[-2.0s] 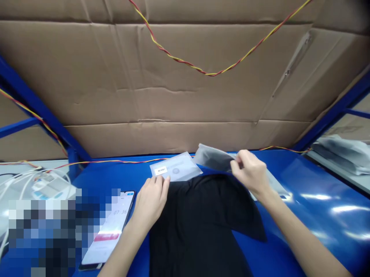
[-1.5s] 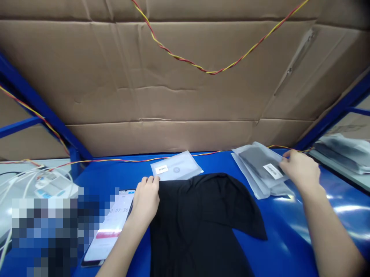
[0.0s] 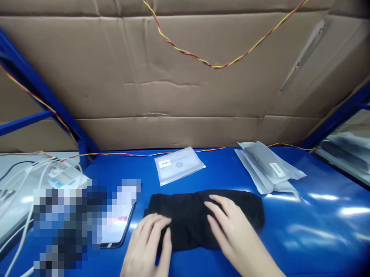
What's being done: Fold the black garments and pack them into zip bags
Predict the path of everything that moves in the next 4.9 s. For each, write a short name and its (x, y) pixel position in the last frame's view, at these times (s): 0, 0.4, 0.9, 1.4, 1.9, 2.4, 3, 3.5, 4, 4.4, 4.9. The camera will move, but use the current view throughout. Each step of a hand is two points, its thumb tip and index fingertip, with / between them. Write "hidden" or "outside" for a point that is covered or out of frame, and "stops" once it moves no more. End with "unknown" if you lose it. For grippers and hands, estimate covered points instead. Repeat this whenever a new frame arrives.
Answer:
black garment: (199, 219) (199, 220) (202, 229) (199, 231) (196, 236) (196, 234) (200, 230) (205, 230) (205, 204) (193, 207) (197, 209)
left hand: (172, 231)/(175, 215) (173, 232)/(172, 205) (156, 228)/(158, 210) (157, 233)/(160, 220) (160, 234)/(162, 221) (168, 236)/(170, 223) (174, 252)/(172, 215) (188, 246)/(194, 225) (185, 200)/(193, 189) (180, 178)/(179, 173) (176, 178)/(176, 178)
right hand: (214, 221)/(204, 205) (223, 215)/(217, 196) (251, 195)/(241, 182) (242, 183)/(247, 185) (223, 201)/(222, 200) (221, 203)/(229, 207) (198, 264)/(206, 273) (196, 276)/(200, 270) (191, 247)/(184, 227) (190, 201)/(190, 202) (196, 190)/(206, 187)

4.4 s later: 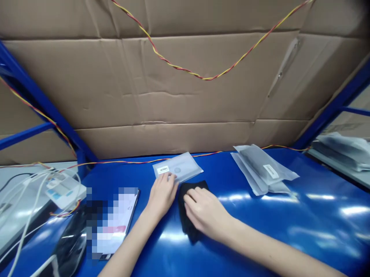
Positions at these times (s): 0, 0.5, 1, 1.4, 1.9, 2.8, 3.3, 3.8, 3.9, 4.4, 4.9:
black garment: (192, 212) (196, 213) (194, 225) (191, 208) (194, 206) (202, 205) (205, 205) (205, 200) (205, 200) (204, 198) (202, 197)
frosted zip bag with barcode label: (178, 168) (179, 168) (181, 171) (192, 172) (198, 171) (196, 172) (195, 173) stops
left hand: (179, 183)/(178, 178) (175, 184)/(175, 184) (167, 183)/(173, 178) (173, 188)/(184, 184) (182, 192)/(194, 179) (192, 195)/(198, 183) (191, 196)/(192, 182) (192, 194)/(197, 185) (192, 194)/(197, 187) (200, 213)/(200, 189) (199, 214)/(199, 184)
right hand: (189, 206)/(189, 207) (195, 195)/(205, 191) (199, 217)/(210, 208) (203, 197)/(194, 198) (201, 194)/(199, 196) (205, 190)/(197, 189) (216, 190)/(213, 194) (212, 185)/(206, 185) (212, 184)/(205, 185) (213, 182)/(211, 186) (212, 218)/(203, 186)

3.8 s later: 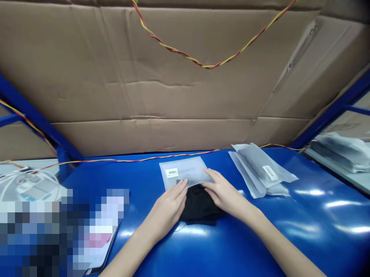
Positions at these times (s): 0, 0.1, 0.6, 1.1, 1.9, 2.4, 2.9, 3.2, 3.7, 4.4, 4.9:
black garment: (199, 205) (199, 205) (199, 203) (197, 202) (194, 194) (196, 196) (194, 191) (194, 193) (192, 194) (189, 189) (187, 186)
frosted zip bag with barcode label: (185, 172) (185, 172) (188, 175) (187, 174) (187, 174) (186, 174) (186, 173) (187, 175) (186, 178) (186, 181) (186, 184)
left hand: (185, 199)/(191, 188) (186, 199)/(191, 190) (194, 219)/(195, 193) (193, 221)/(194, 188) (187, 208)/(193, 187) (183, 202)/(194, 185) (188, 204)/(192, 186) (181, 200)/(192, 190) (177, 197)/(187, 196) (177, 204)/(184, 206) (184, 208)/(188, 211)
right hand: (208, 188)/(201, 187) (208, 187)/(200, 187) (208, 184)/(206, 189) (206, 224)/(198, 188) (205, 195)/(196, 187) (206, 209)/(196, 184) (209, 193)/(195, 181) (207, 194)/(196, 187) (207, 202)/(207, 197) (206, 202)/(200, 194) (198, 207)/(193, 192)

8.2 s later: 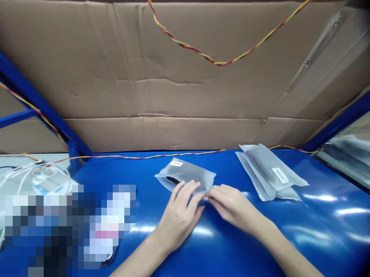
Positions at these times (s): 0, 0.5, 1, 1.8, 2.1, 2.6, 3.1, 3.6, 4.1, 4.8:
frosted zip bag with barcode label: (272, 167) (272, 167) (272, 167) (272, 167) (272, 167) (278, 165) (259, 164) (187, 209) (189, 216) (178, 229)
frosted zip bag with barcode label: (187, 176) (191, 181) (210, 184) (204, 195) (209, 186) (239, 177) stops
left hand: (199, 204)/(204, 195) (191, 198)/(197, 198) (181, 187)/(181, 184) (179, 193)/(171, 176) (179, 194)/(171, 176) unknown
right hand: (212, 198)/(207, 202) (222, 195)/(224, 205) (235, 177)/(238, 186) (197, 220)/(188, 197) (201, 206)/(194, 185) (244, 170)/(246, 160) (259, 170)/(257, 167) (212, 198)/(207, 197) (216, 190)/(220, 199) (212, 200)/(213, 209)

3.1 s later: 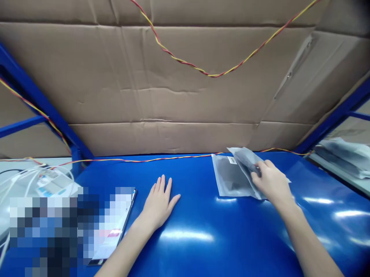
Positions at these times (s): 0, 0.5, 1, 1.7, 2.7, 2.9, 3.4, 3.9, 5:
frosted zip bag with barcode label: (252, 165) (186, 205) (187, 212) (177, 221) (195, 229) (201, 229) (194, 237) (197, 236) (191, 228)
left hand: (179, 196)/(171, 179) (171, 182)/(165, 176) (170, 183)/(164, 178) (195, 198)/(198, 201) (181, 190)/(181, 194) (171, 186)/(171, 192) (176, 185)/(176, 189) (181, 184)/(182, 183) (175, 182)/(178, 188)
right hand: (254, 171)/(252, 168) (209, 197)/(204, 197) (214, 190)/(217, 199) (209, 198)/(210, 207) (219, 197)/(235, 209) (228, 199)/(244, 212) (236, 241)/(255, 255) (212, 206)/(209, 213) (214, 190)/(214, 194)

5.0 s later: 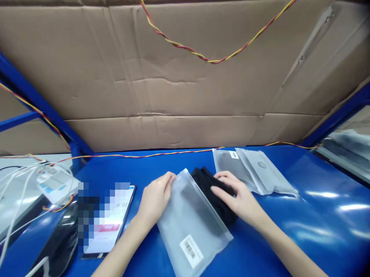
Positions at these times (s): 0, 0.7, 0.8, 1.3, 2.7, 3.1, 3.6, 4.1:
frosted zip bag with barcode label: (190, 225) (183, 239) stops
black garment: (213, 192) (202, 194) (207, 192) (212, 188) (263, 222) (192, 233) (187, 225) (186, 226)
left hand: (173, 178)/(176, 184) (186, 189)/(183, 173) (186, 191)/(184, 174) (203, 222)/(200, 208) (113, 141)/(122, 143) (140, 177)/(140, 177) (150, 176)/(148, 178) (144, 179)/(147, 179)
right hand: (213, 186)/(213, 190) (218, 187)/(215, 179) (229, 180)/(222, 171) (212, 200)/(198, 194) unknown

